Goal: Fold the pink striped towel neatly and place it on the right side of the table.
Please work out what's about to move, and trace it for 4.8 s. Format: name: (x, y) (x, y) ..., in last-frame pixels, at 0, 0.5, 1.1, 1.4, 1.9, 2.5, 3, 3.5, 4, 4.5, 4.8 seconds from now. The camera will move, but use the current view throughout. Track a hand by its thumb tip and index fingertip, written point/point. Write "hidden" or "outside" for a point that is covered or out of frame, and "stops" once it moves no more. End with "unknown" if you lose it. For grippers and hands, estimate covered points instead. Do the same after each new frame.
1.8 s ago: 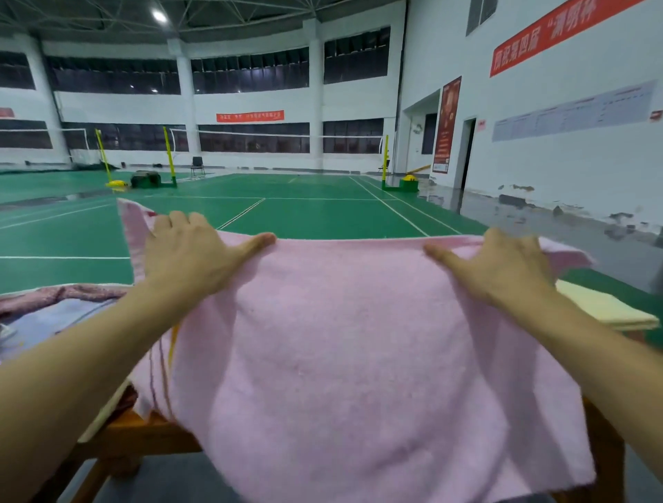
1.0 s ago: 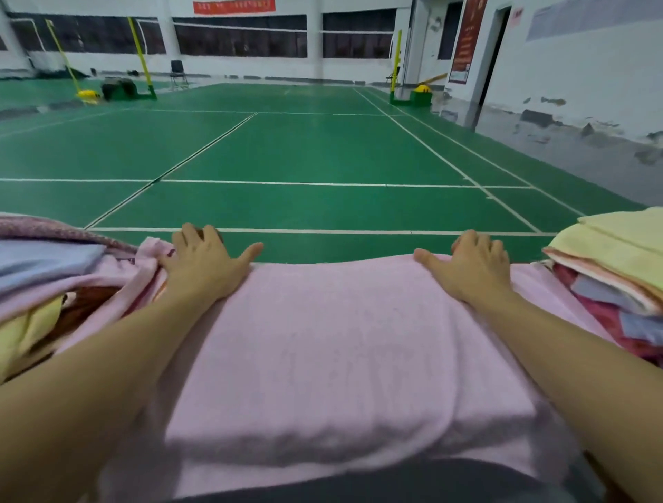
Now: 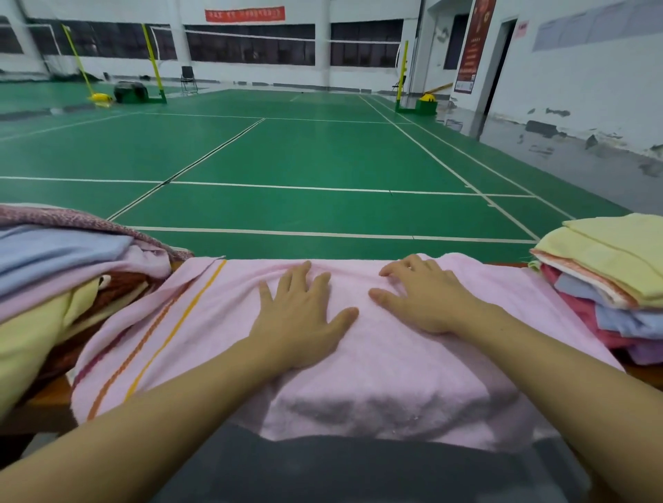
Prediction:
light pink striped towel: (357, 347) (344, 348) (340, 348) (341, 321) (370, 266) (347, 184) (345, 132) (342, 294) (334, 362) (340, 361) (331, 356)
left hand: (354, 302)/(328, 272) (390, 395)/(412, 473) (362, 404)/(360, 411) (319, 340)/(314, 359) (246, 155)/(252, 171) (209, 35)/(206, 10) (206, 2)/outside (193, 174)/(188, 136) (222, 322)/(213, 287) (251, 317)/(234, 300) (309, 331)/(268, 300)
right hand: (374, 289)/(382, 275) (340, 260)/(364, 277) (345, 257)/(363, 255) (363, 217)/(383, 216) (467, 156)/(472, 147) (489, 61)/(499, 52) (459, 39)/outside (466, 217)/(507, 168) (440, 324)/(466, 279) (416, 304)/(426, 284) (349, 340)/(334, 306)

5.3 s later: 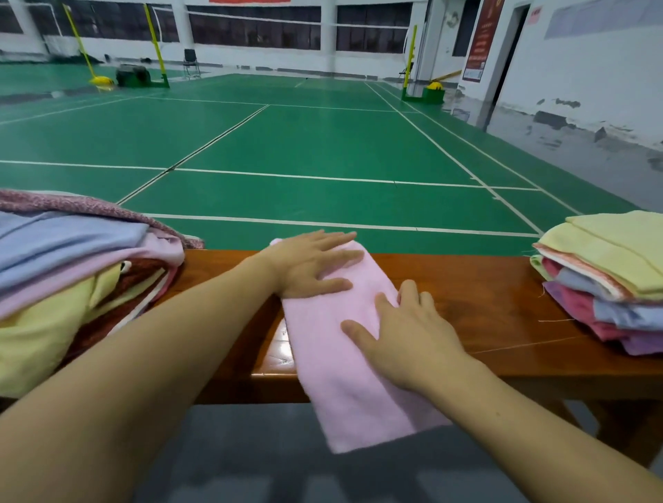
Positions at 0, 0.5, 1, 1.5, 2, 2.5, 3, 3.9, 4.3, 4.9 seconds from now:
light pink striped towel: (342, 337) (347, 336) (347, 366) hidden (296, 319) (339, 319) (339, 325) hidden outside outside
left hand: (351, 282)/(358, 250) (308, 272)/(273, 283) (318, 254)/(297, 250) (292, 134)/(292, 103) (293, 240)/(276, 215) (375, 320)/(370, 308) (307, 267)/(266, 262) (525, 190)/(476, 189) outside/(563, 199) (641, 213)/(612, 202)
right hand: (348, 318)/(379, 300) (377, 293)/(415, 318) (375, 272)/(400, 264) (392, 151)/(405, 127) (347, 252)/(371, 229) (361, 273)/(369, 254) (368, 283)/(409, 300) (554, 182)/(556, 169) outside outside/(658, 198)

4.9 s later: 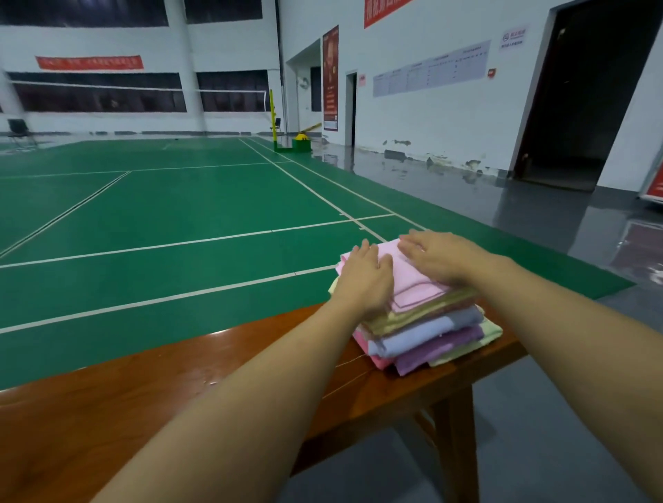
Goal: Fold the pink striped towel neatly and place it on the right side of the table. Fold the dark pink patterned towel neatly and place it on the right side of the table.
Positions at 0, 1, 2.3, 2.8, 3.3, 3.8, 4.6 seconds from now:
light pink striped towel: (409, 278) hidden hidden (415, 250) stops
dark pink patterned towel: hidden hidden outside (76, 322) (38, 327) outside outside
left hand: (380, 255)/(370, 246) outside outside outside outside outside outside
right hand: (400, 244)/(399, 237) outside (17, 262)/(81, 257) (220, 262)/(262, 248) (264, 221)/(293, 242) (260, 148)/(250, 174) (246, 109)/(285, 147)

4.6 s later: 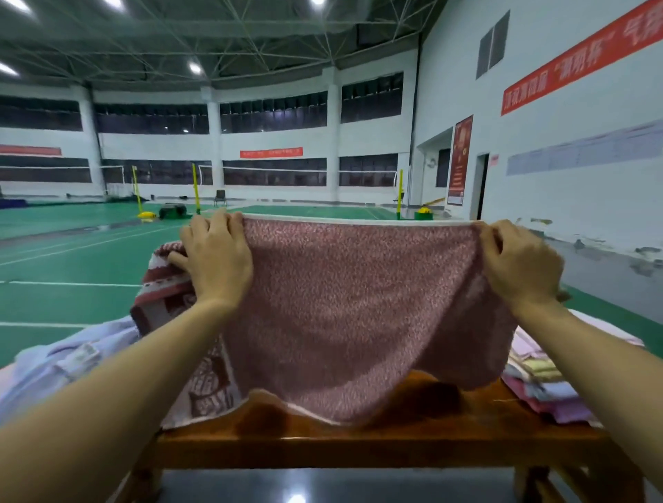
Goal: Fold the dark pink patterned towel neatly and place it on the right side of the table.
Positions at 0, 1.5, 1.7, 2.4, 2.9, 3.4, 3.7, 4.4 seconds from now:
dark pink patterned towel: (347, 311) (358, 423) (360, 423) (340, 400) (336, 422) (340, 417) (339, 411) (328, 393)
left hand: (231, 214)/(228, 228) (277, 343)/(265, 347) (281, 339)/(268, 338) (371, 394)/(366, 399) (380, 475)/(374, 495) (383, 478)/(375, 499) (385, 465)/(383, 483) (356, 410)/(354, 438)
right hand: (485, 222)/(496, 238) (418, 344)/(438, 352) (416, 344)/(431, 347) (341, 348)/(351, 354) (341, 354)/(355, 352) (346, 350)/(359, 343) (355, 342)/(356, 334) (353, 326)/(356, 319)

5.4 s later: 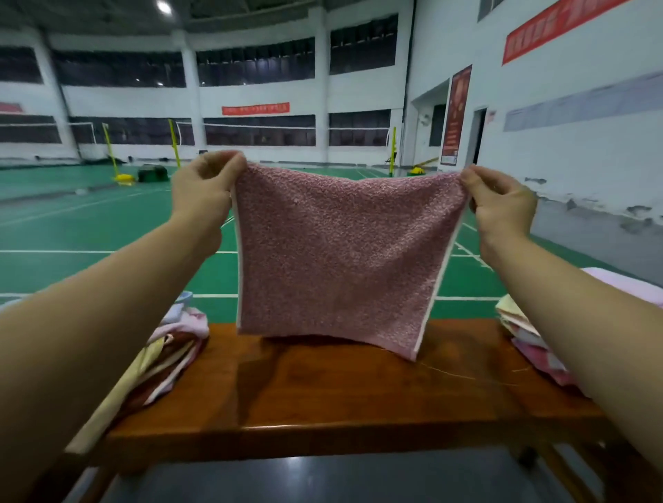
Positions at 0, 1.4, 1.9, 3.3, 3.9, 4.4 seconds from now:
dark pink patterned towel: (340, 254) (337, 251) (344, 385) (346, 370) (344, 394) (339, 375)
left hand: (245, 159)/(243, 160) (226, 200)/(225, 184) (247, 349)/(248, 325) (328, 346)/(309, 343) (312, 335)/(272, 351) (316, 313)/(292, 307)
right hand: (461, 173)/(466, 168) (450, 217)/(467, 190) (426, 346)/(435, 318) (348, 358)/(353, 351) (357, 345)/(400, 358) (358, 326)/(383, 312)

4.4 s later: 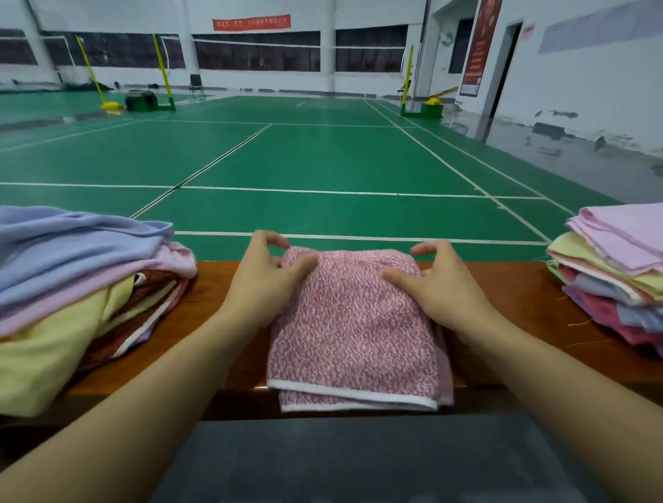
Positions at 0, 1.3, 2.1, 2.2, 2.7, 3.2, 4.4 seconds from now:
dark pink patterned towel: (354, 327) (367, 320) (368, 322) (366, 322) (375, 307) (570, 220) outside
left hand: (327, 251)/(296, 243) (337, 258)/(323, 258) (315, 267)/(294, 264) (314, 274)/(281, 295) (347, 275)/(331, 295) (500, 202)/(504, 202) (532, 176)/(483, 159)
right hand: (379, 268)/(409, 251) (389, 282)/(432, 263) (390, 267)/(400, 273) (399, 271)/(426, 292) (397, 276)/(410, 264) (592, 188)/(574, 191) (546, 159)/(543, 131)

